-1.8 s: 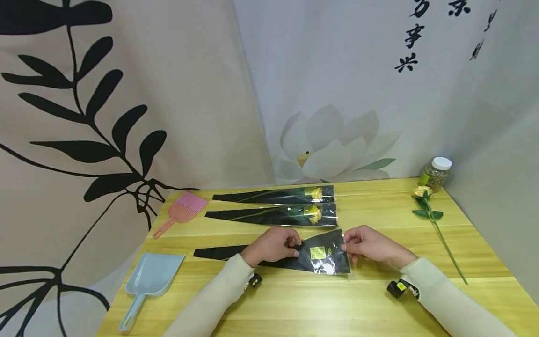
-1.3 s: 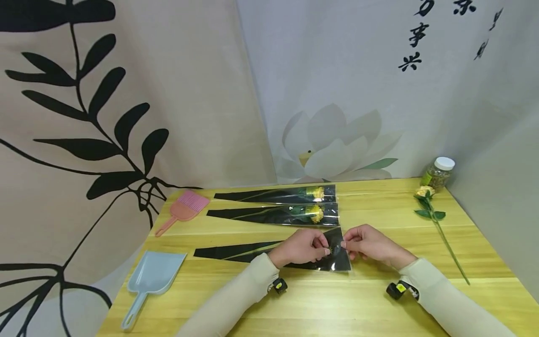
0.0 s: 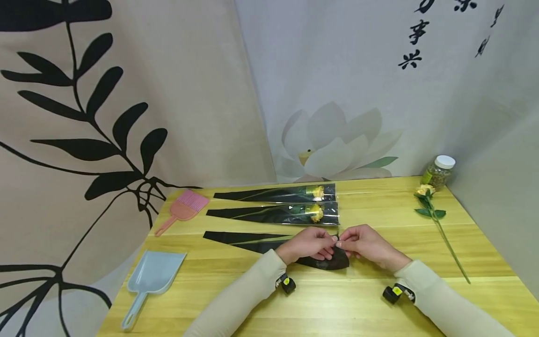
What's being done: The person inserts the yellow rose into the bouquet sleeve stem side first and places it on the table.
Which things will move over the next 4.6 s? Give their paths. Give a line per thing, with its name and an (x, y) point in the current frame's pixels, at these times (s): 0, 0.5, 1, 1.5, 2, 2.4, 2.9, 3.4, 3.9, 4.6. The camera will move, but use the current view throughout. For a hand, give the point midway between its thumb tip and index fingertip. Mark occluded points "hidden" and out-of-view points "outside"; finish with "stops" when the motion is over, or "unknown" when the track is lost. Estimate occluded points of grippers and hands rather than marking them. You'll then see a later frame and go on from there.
right hand: (332, 244) (329, 245) (332, 244) (336, 242) (334, 240) (334, 244) (340, 238) (360, 227) (388, 220) (437, 226)

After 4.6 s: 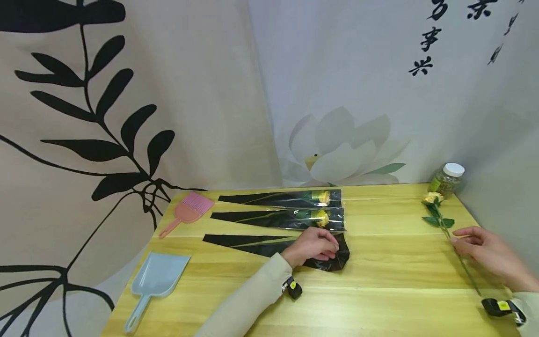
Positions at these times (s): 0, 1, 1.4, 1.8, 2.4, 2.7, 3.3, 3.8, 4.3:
yellow rose with stem: (448, 235) (439, 229) (421, 212) (404, 202) (382, 194) (375, 200) (368, 210) (367, 215) (370, 227)
left hand: (334, 247) (333, 246) (333, 246) (333, 246) (334, 246) (334, 243) (334, 239) (334, 236) (333, 232)
right hand: (446, 234) (436, 250) (414, 236) (392, 225) (362, 215) (353, 222) (346, 229) (341, 232) (338, 234)

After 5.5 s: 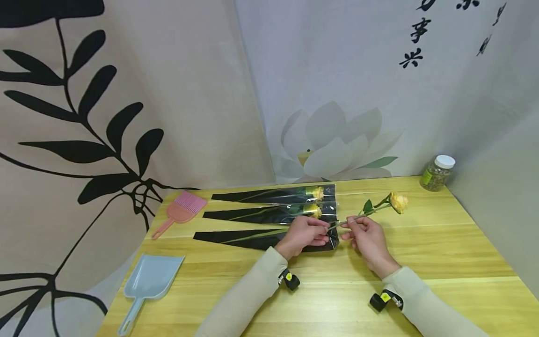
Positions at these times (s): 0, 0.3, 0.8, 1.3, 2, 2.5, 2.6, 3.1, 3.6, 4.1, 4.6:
yellow rose with stem: (350, 221) (347, 224) (340, 224) (341, 226) (333, 225) (331, 225) (331, 225) (326, 227) (319, 227) (313, 227) (313, 228)
left hand: (325, 228) (326, 227) (323, 225) (323, 224) (325, 221) (324, 221) (323, 221) (325, 220) stops
right hand: (344, 218) (342, 222) (344, 220) (346, 223) (335, 225) (344, 218) (345, 218) (341, 221) (331, 223) (328, 226) (331, 222)

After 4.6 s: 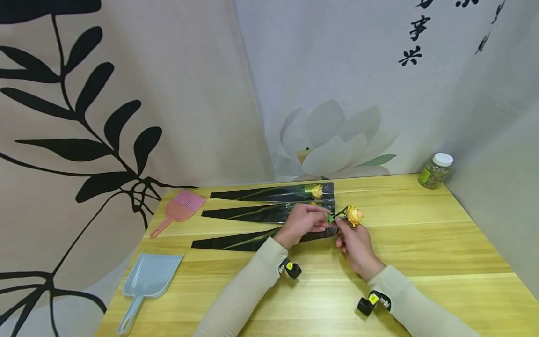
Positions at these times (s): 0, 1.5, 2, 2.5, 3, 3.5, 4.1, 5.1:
yellow rose with stem: (312, 226) (304, 226) (301, 227) (302, 227) (300, 227) (296, 228) (292, 229) (287, 229)
right hand: (330, 220) (327, 221) (325, 222) (335, 216) (343, 220) (338, 224) (330, 226) (322, 229)

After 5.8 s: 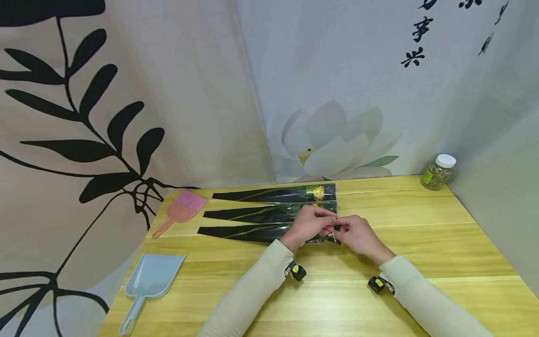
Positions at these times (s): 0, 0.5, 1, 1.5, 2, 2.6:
left hand: (332, 218) (337, 222) (323, 222) (298, 232) (292, 235) (284, 238)
right hand: (325, 228) (334, 224) (335, 224) (329, 237) (332, 239) (334, 244)

